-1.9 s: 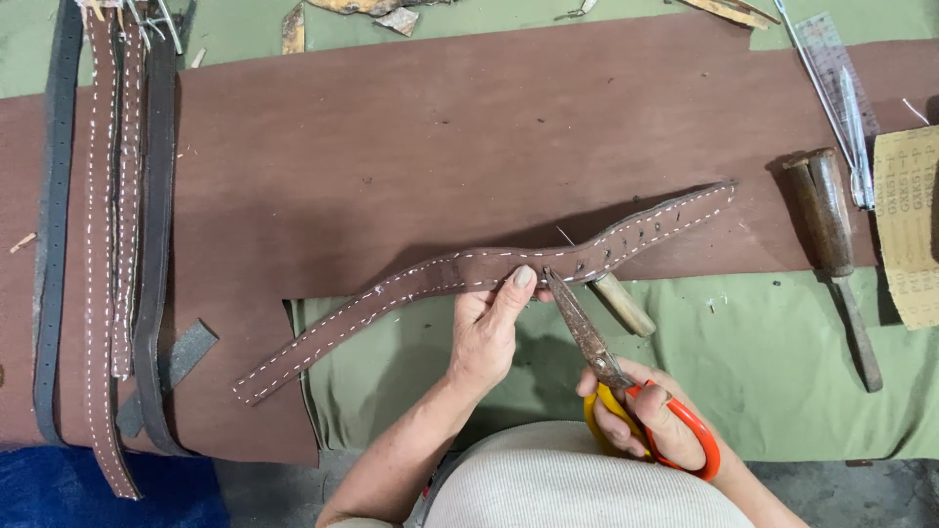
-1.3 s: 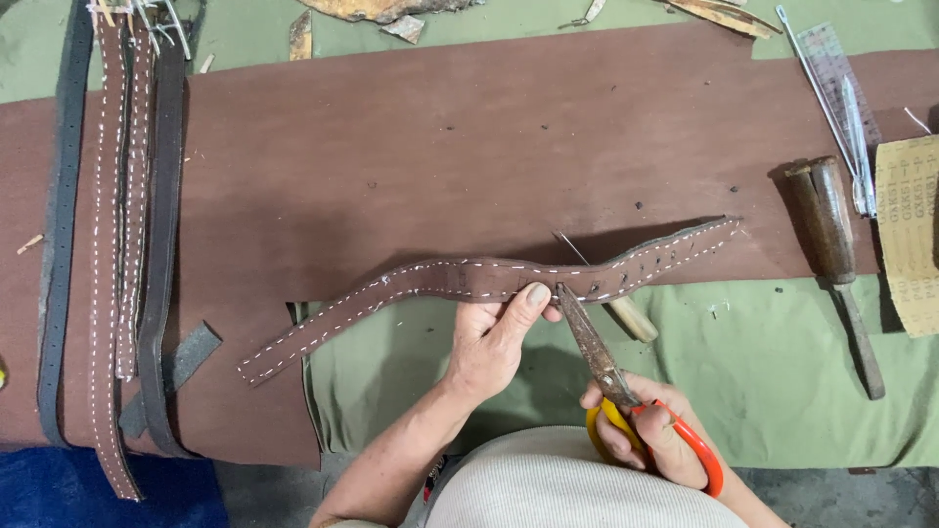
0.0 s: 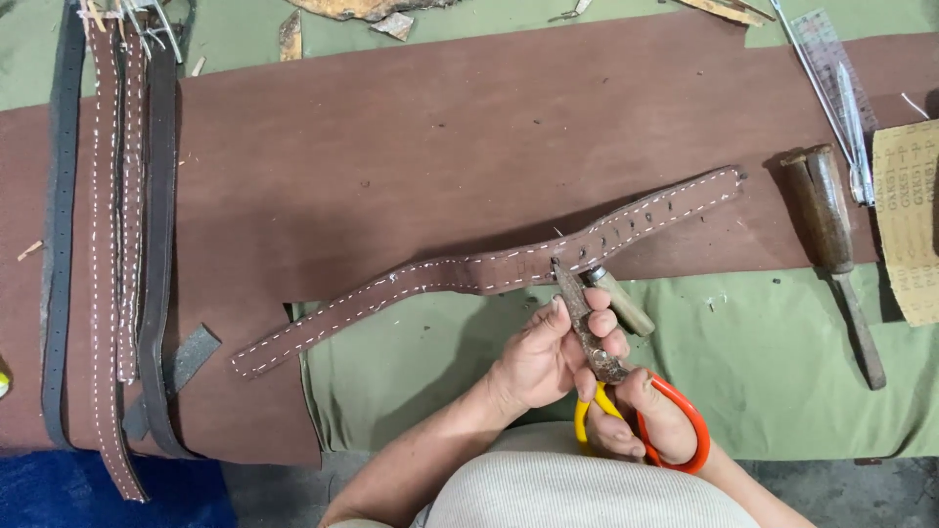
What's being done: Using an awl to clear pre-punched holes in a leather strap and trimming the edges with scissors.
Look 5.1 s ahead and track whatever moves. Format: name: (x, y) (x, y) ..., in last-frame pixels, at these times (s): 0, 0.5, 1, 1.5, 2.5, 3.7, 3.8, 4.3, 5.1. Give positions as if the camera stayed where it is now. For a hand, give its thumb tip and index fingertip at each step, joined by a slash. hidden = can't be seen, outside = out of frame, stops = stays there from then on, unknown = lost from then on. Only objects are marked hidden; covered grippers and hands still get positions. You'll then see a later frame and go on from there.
brown stitched leather strap with holes: (490, 271) (490, 277) (492, 264) (489, 264) (487, 269) (491, 253) (491, 249) (489, 261) (489, 251)
left hand: (560, 303)/(607, 300) (562, 308)/(589, 320) (536, 273)/(535, 308) (523, 276)/(532, 282) (530, 281)/(548, 273) (560, 305)/(616, 300) (563, 306)/(619, 304) (562, 319)/(595, 340) (546, 285)/(541, 286)
right hand: (642, 368)/(582, 402) (606, 395)/(583, 411) (607, 388)/(583, 404) (651, 385)/(580, 397) (635, 392)/(580, 404) (618, 385)/(586, 402) (613, 380)/(584, 402) (599, 402)/(583, 423) (596, 384)/(580, 401)

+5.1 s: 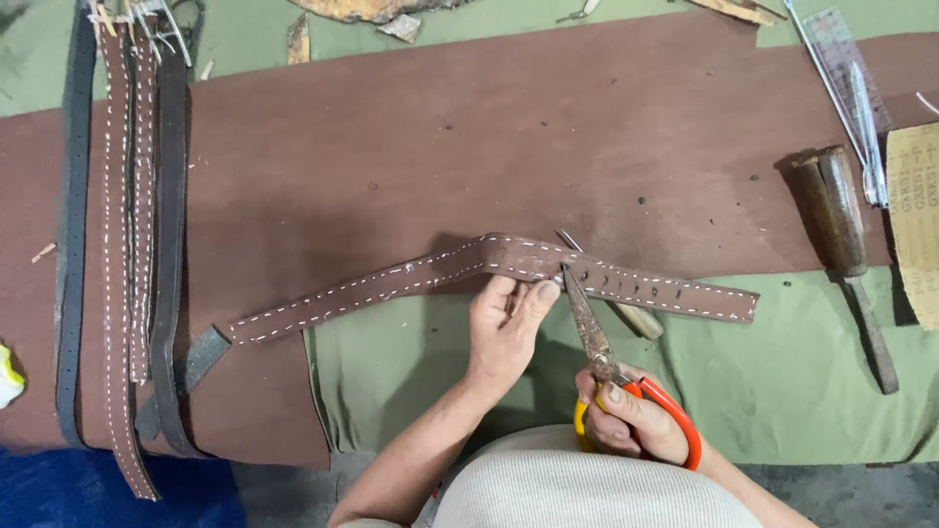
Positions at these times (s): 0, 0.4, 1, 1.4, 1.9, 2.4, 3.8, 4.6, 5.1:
brown stitched leather strap with holes: (496, 254) (490, 246) (495, 287) (492, 296) (491, 295) (486, 292) (490, 307) (509, 280) (537, 224)
scissors with red and yellow handles: (609, 375) (653, 387) (645, 332) (642, 329) (636, 331) (628, 324) (629, 320) (790, 232) (837, 208)
left hand: (553, 287)/(548, 289) (536, 272)/(538, 270) (566, 295)/(571, 276) (559, 308)/(565, 297) (542, 299)/(541, 287) (538, 293)/(551, 291) (549, 297)/(571, 289) (543, 289)/(554, 282) (495, 228)/(499, 205)
right hand: (603, 387)/(587, 404) (644, 407)/(612, 367) (602, 373)/(648, 296) (601, 365)/(643, 293) (600, 362)/(631, 298) (581, 387)/(628, 288) (606, 327)/(623, 295) (722, 233)/(773, 198) (754, 209)/(808, 191)

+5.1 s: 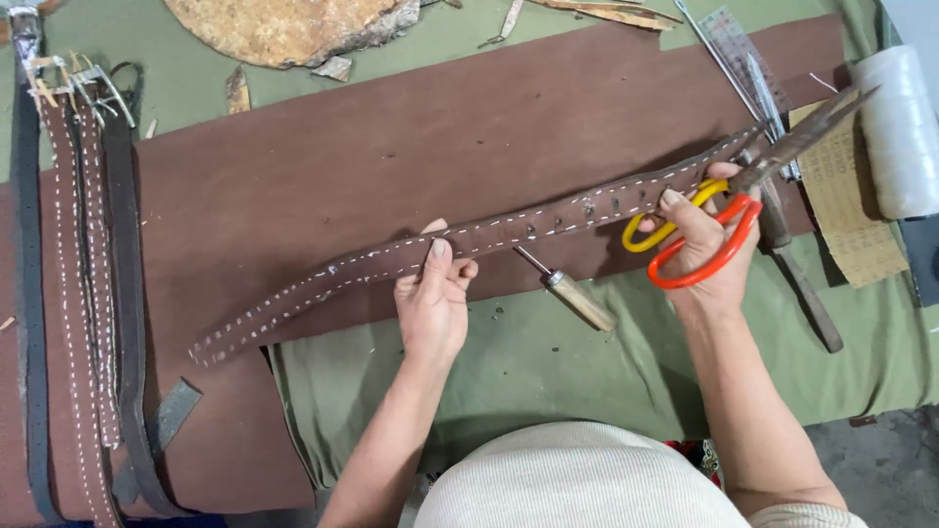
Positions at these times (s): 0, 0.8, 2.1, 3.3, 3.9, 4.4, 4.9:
brown stitched leather strap with holes: (478, 236) (456, 229) (449, 229) (443, 229) (443, 230) (448, 231) (448, 239)
scissors with red and yellow handles: (737, 188) (709, 287) (721, 267) stops
wooden-handled awl: (565, 289) (565, 289) (603, 286) (717, 247) (761, 236) (680, 175) (673, 205)
left hand: (440, 245)/(443, 224) (382, 241)/(359, 222) (499, 229)/(484, 195) (482, 226)/(470, 205) (477, 229)/(460, 201) (485, 238)/(475, 205) (424, 273)/(466, 228)
right hand: (670, 197)/(713, 175) (691, 329)/(717, 278) (592, 305)/(611, 273) (697, 260)/(724, 234) (735, 238)/(758, 230) (669, 191)/(675, 149) (695, 218)/(666, 181)

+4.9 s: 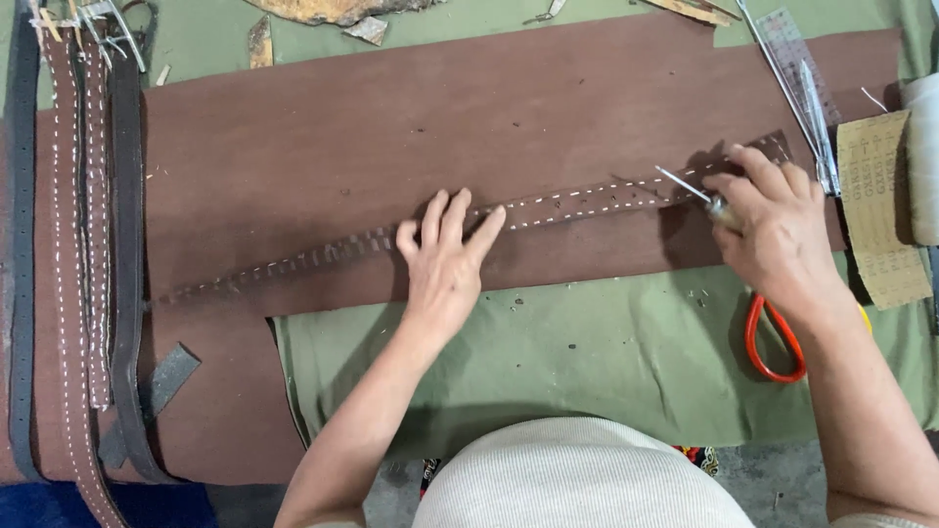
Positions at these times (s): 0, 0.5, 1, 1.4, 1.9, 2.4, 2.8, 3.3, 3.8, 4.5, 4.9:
brown stitched leather strap with holes: (475, 223) (483, 236) (500, 228) (469, 240) (469, 248) (468, 248) (469, 246) (468, 250) (475, 272) (501, 305) (504, 308)
wooden-handled awl: (720, 210) (732, 213) (789, 212) (688, 229) (573, 283) (563, 278) (560, 279) (560, 281) (569, 303) (601, 314) (620, 300)
left hand: (447, 256)/(496, 213) (520, 247)/(523, 226) (528, 229)/(527, 219) (499, 212)/(503, 225) (499, 221)/(510, 222) (502, 221)/(514, 219) (507, 237)/(513, 219) (506, 240)/(514, 229) (511, 264)/(526, 240) (553, 316)/(560, 274) (568, 301)/(571, 258)
right hand: (734, 225)/(710, 184) (709, 208)/(729, 179) (766, 194)/(784, 160) (654, 245)/(675, 194) (570, 295)/(565, 269) (562, 289)/(557, 265) (557, 291)/(550, 265) (557, 296)/(550, 267) (568, 315)/(566, 289) (571, 303)/(577, 295) (605, 307)/(601, 269)

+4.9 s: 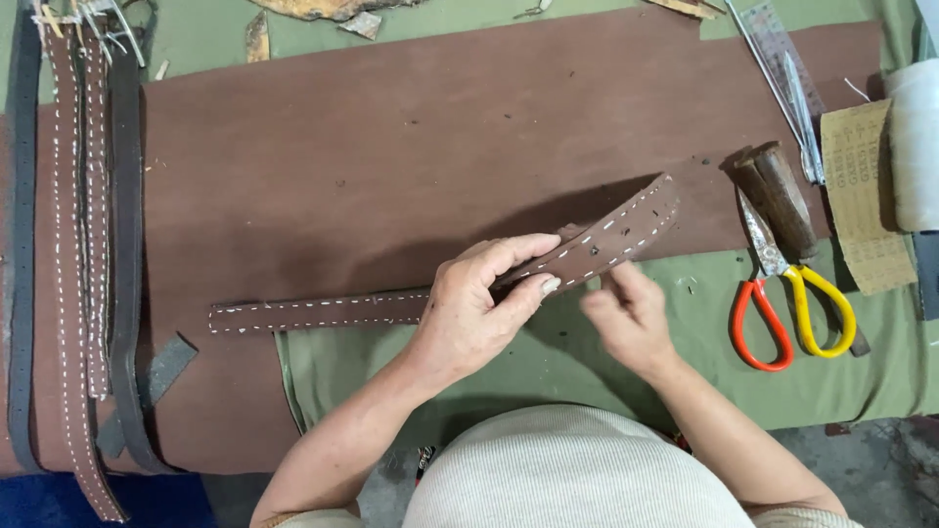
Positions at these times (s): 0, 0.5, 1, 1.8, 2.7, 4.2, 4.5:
brown stitched leather strap with holes: (491, 287) (514, 307) (521, 302) (520, 285) (464, 266) (473, 235) (457, 238)
wooden-handled awl: (609, 285) hidden hidden hidden (671, 293) (704, 183) (691, 198)
left hand: (553, 279)/(556, 238) (574, 315)/(559, 296) (580, 301)/(563, 310) (574, 294)/(558, 294) (500, 275)/(500, 252) (300, 306)/(294, 282) (313, 258)/(295, 220)
right hand: (594, 291)/(590, 254) (600, 248)/(572, 270) (608, 256)/(588, 250) (615, 257)/(575, 256) (653, 296)/(645, 294) (654, 178)/(673, 167) (654, 216)/(684, 170)

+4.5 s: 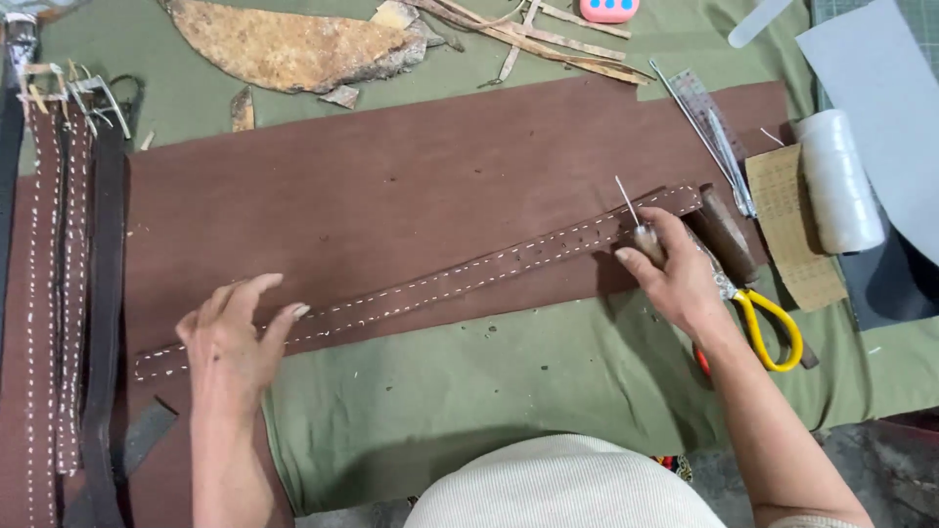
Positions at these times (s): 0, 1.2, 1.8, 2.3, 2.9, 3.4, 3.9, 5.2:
brown stitched leather strap with holes: (437, 286) (453, 282) (449, 285) (445, 287) (455, 289) (450, 311) (454, 309) (444, 278)
wooden-handled awl: (646, 238) (623, 311) (560, 307) (551, 301) (585, 316) (574, 293) (574, 295) (538, 305)
left hand: (297, 314)/(279, 278) (485, 284)/(502, 271) (482, 300)/(503, 279) (482, 303)/(502, 280) (500, 285)/(497, 271) (496, 310)/(501, 311) (494, 306)/(502, 297) (486, 272)/(479, 253)
right hand: (615, 255)/(636, 213) (620, 326)/(621, 289) (556, 321)/(545, 298) (555, 322)/(542, 299) (582, 332)/(583, 302) (564, 312)/(567, 283) (562, 311)/(567, 288) (536, 314)/(527, 294)

